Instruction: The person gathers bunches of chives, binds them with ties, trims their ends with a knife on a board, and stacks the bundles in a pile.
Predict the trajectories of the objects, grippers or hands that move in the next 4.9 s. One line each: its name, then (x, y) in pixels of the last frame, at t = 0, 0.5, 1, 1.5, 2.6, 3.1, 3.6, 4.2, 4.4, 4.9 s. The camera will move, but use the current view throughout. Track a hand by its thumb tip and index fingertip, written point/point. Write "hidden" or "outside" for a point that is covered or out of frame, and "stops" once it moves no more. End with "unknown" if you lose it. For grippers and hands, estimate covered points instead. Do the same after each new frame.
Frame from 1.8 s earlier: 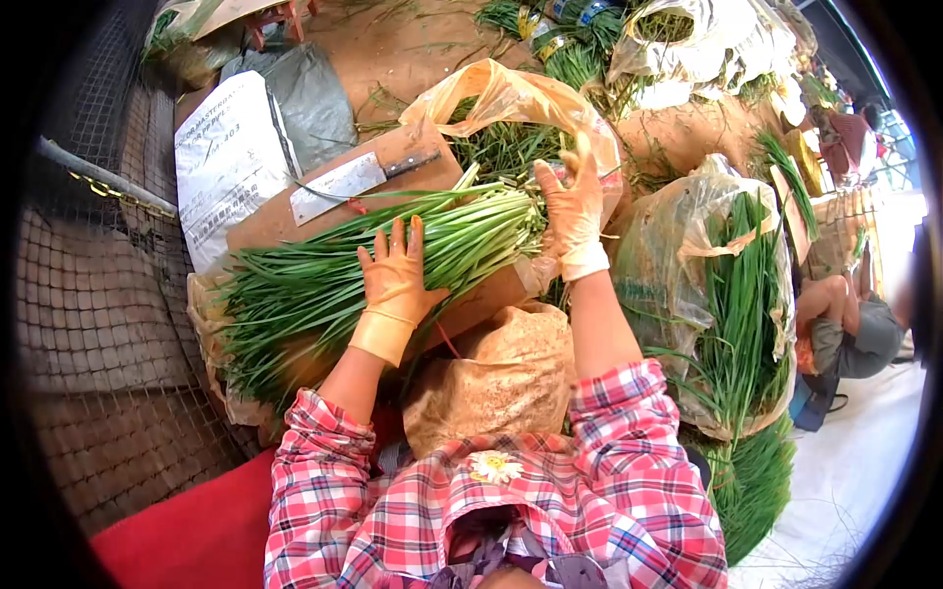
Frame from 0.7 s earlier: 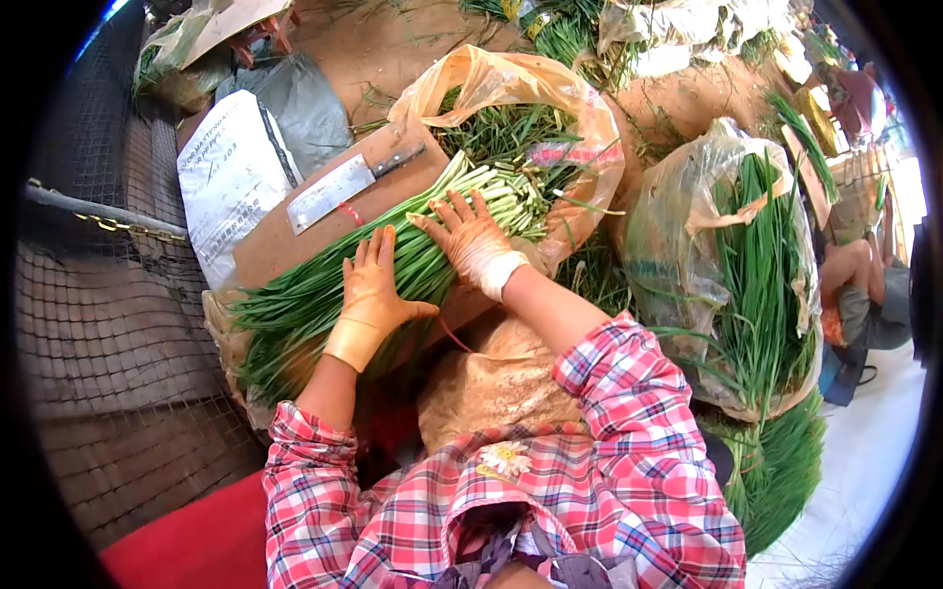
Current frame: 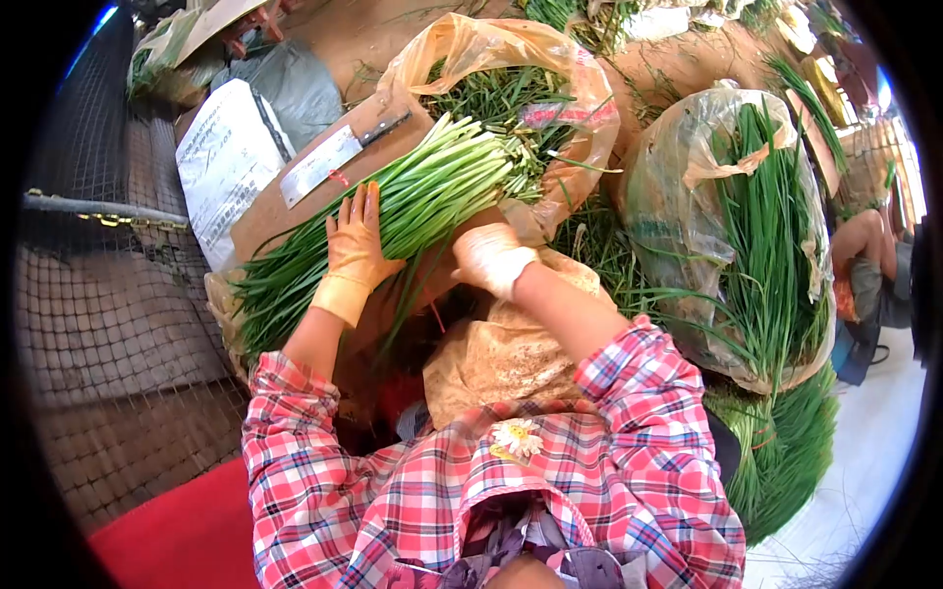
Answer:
handful of green chives: hidden hidden hidden hidden hidden hidden hidden hidden (771, 290) (750, 273)
left hand: (400, 261)/(371, 181) (418, 288)/(375, 195) (411, 277)/(374, 192) (404, 279)/(369, 193) (402, 272)/(381, 180) (401, 265)/(381, 182) (400, 294)/(359, 218) (402, 251)/(375, 194) (408, 263)/(382, 199) (600, 323)/(643, 269)
right hand: (454, 277)/(476, 261) (431, 248)/(429, 261) (526, 81)/(525, 92) (456, 106)/(462, 112) (454, 145)/(434, 138) (540, 157)/(533, 136) (668, 333)/(667, 303) (673, 355)/(672, 340) (763, 373)/(775, 358) (752, 361)/(782, 333)

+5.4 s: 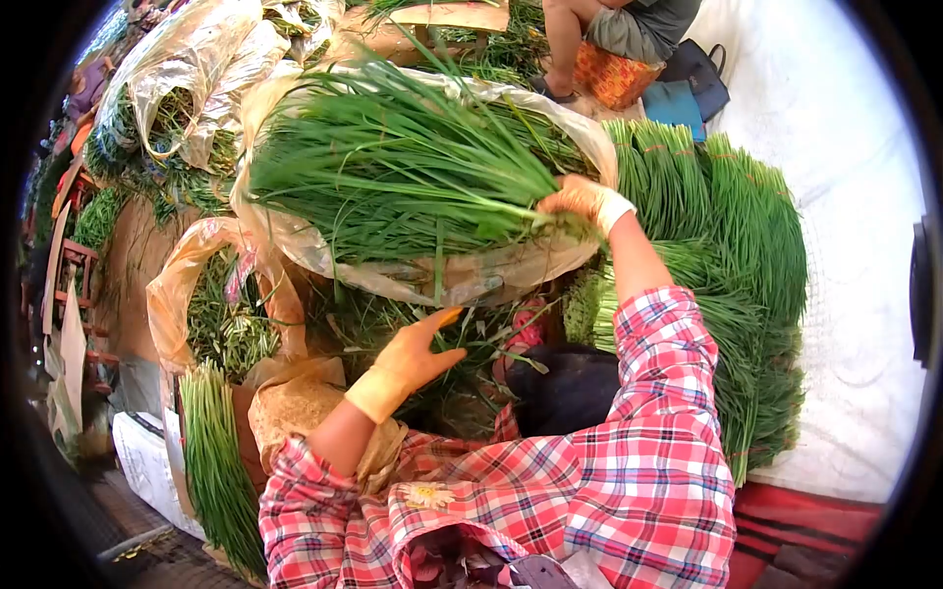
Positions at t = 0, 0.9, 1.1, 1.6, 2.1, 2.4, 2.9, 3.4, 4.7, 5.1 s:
handful of green chives: (435, 174) (364, 308) (289, 335) (283, 327) (262, 390) (270, 396) (273, 401) (272, 402) (238, 381) (148, 376)
left hand: (459, 356)/(452, 305) (337, 342)/(394, 267) (254, 382)/(280, 295) (335, 403)/(329, 357) (299, 456)/(292, 403) (297, 460)/(301, 408) (286, 458)/(293, 401) (289, 455)/(301, 415) (239, 408)/(236, 383) (78, 408)/(72, 384)
right hand: (534, 208)/(535, 199) (469, 413)/(463, 397) (420, 436)/(418, 429) (320, 398)/(311, 326) (231, 415)/(226, 395) (240, 421)/(240, 391) (255, 387)/(256, 370) (249, 434)/(251, 398) (306, 357)/(291, 362) (430, 349)/(430, 339)

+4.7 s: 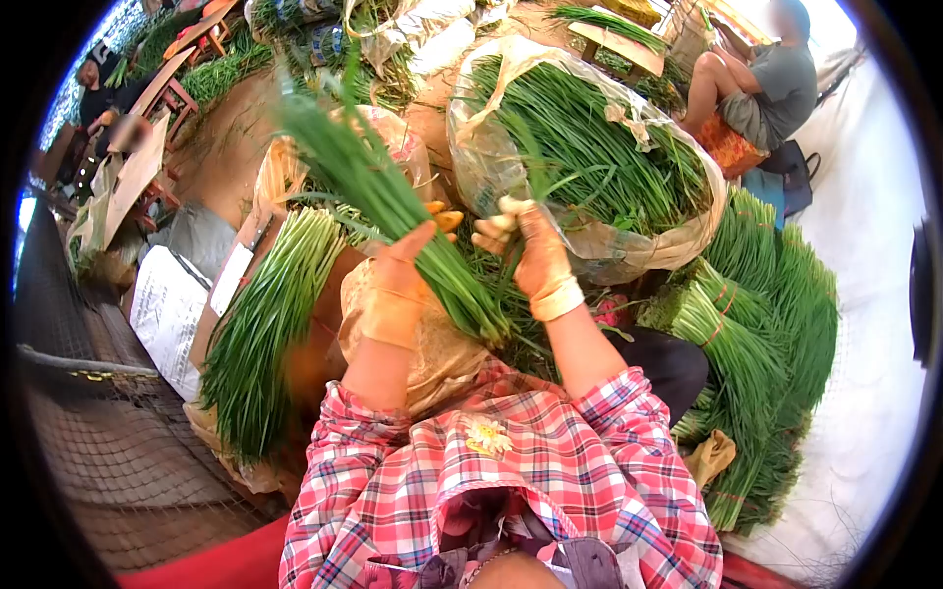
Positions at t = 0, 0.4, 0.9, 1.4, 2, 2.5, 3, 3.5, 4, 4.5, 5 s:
handful of green chives: (401, 218) (311, 167) (404, 161) (467, 252) (389, 216) (322, 184) (371, 210) (382, 201) (439, 277) (447, 310) (452, 320)
left hand: (428, 222)/(427, 206) (239, 118)/(250, 96) (417, 135)/(419, 120) (427, 206)/(470, 184) (323, 151)/(328, 135) (232, 141)/(231, 113) (298, 152)/(299, 125) (310, 168)/(309, 142) (371, 417)/(390, 385) (439, 384)/(446, 352) (441, 375)/(457, 336)
right hand: (530, 204)/(505, 206) (557, 279)/(557, 273) (486, 266)/(502, 186) (499, 277)/(483, 289) (525, 274)/(516, 276) (564, 300)/(560, 290) (505, 248)/(505, 235) (493, 304)/(439, 289) (462, 243)/(443, 223) (554, 210)/(525, 190) (541, 207)/(519, 201)

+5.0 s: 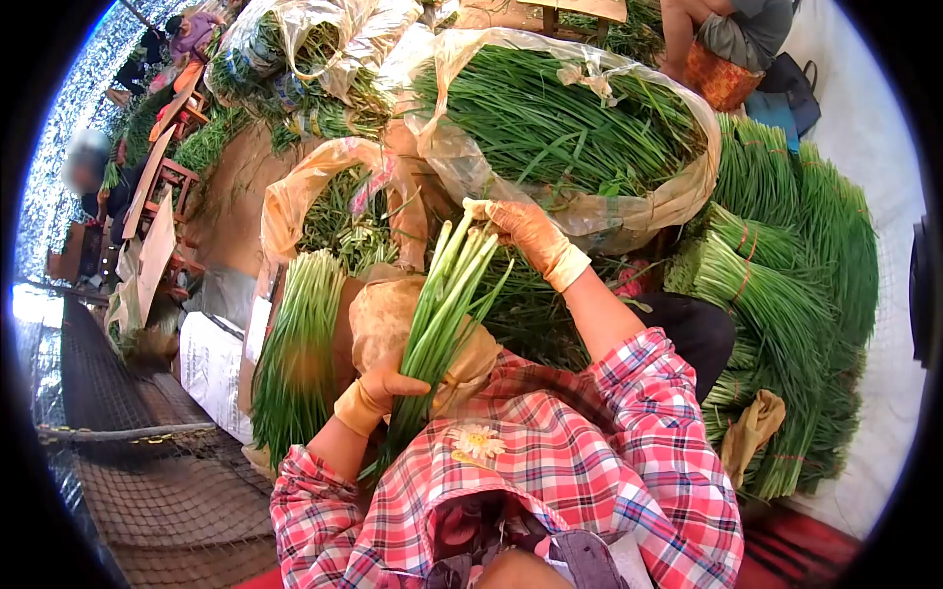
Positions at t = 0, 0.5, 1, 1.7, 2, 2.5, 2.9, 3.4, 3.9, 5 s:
handful of green chives: (432, 336) (368, 331) (418, 328) (415, 325) (409, 326) (397, 339) (407, 343) (398, 356) (389, 346) (391, 351)
left hand: (426, 391)/(444, 349) (369, 369)/(392, 337) (431, 370)/(435, 338) (413, 355)/(435, 367) (417, 366)/(428, 349) (403, 375)/(412, 345) (416, 383)/(418, 347) (411, 397)/(408, 350) (401, 379)/(403, 348) (394, 387)/(409, 360)
right hand: (490, 204)/(472, 202) (541, 275)/(539, 278) (437, 282)/(428, 284) (437, 271)/(444, 273) (445, 268)/(442, 270) (511, 202)/(498, 204) (459, 248)/(457, 216) (544, 181)/(533, 179) (446, 235)/(443, 228) (459, 255)/(449, 262)

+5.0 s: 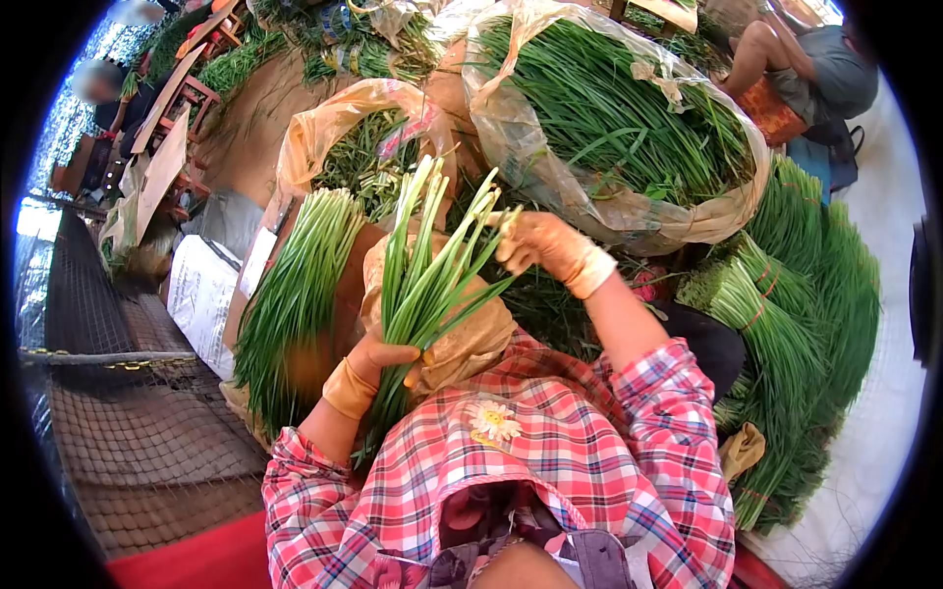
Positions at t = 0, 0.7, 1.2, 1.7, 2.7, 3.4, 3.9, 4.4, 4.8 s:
handful of green chives: (413, 312) (416, 324) (428, 322) (379, 319) (448, 290) (480, 290) (456, 297) (409, 303) (421, 286)
left hand: (410, 353)/(429, 325) (429, 355)/(431, 314) (442, 354)/(434, 313) (392, 341)/(396, 305) (461, 331)/(457, 275) (499, 379)/(513, 332) (442, 341)/(440, 301) (414, 348)/(400, 304) (413, 328)/(402, 280)
right hand: (509, 224)/(492, 229) (571, 191)/(561, 180) (438, 292)/(446, 261) (638, 236)/(644, 241) (499, 193)/(467, 193) (483, 253)/(460, 222) (520, 229)/(515, 210) (638, 210)/(641, 202) (485, 242)/(494, 222)

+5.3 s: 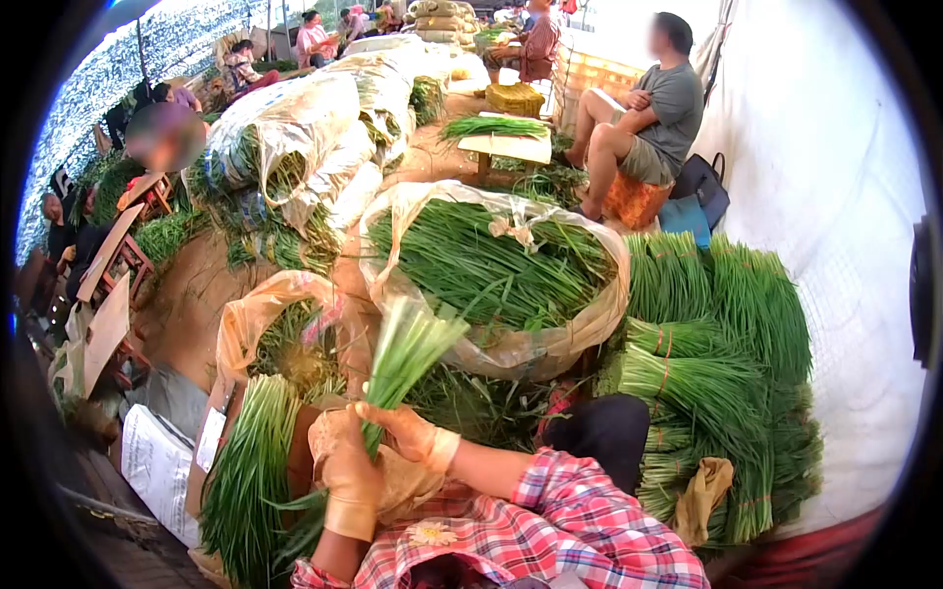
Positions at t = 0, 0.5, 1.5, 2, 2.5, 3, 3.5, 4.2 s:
handful of green chives: (379, 405) (399, 325) (381, 408) (349, 404) (398, 413) (390, 409) (432, 374) (436, 381)
left hand: (371, 445)/(342, 402) (301, 378)/(310, 315) (342, 355)/(348, 345) (305, 352)/(307, 343) (399, 376)/(397, 362) (343, 337)/(376, 332) (447, 418)/(419, 367) (460, 423)/(454, 386)
right hand: (363, 408)/(353, 396) (387, 348)/(366, 340) (417, 398)/(397, 363) (515, 449)/(518, 439) (338, 369)/(327, 339) (391, 448)/(379, 403) (417, 391)/(406, 363) (437, 334)/(440, 336)

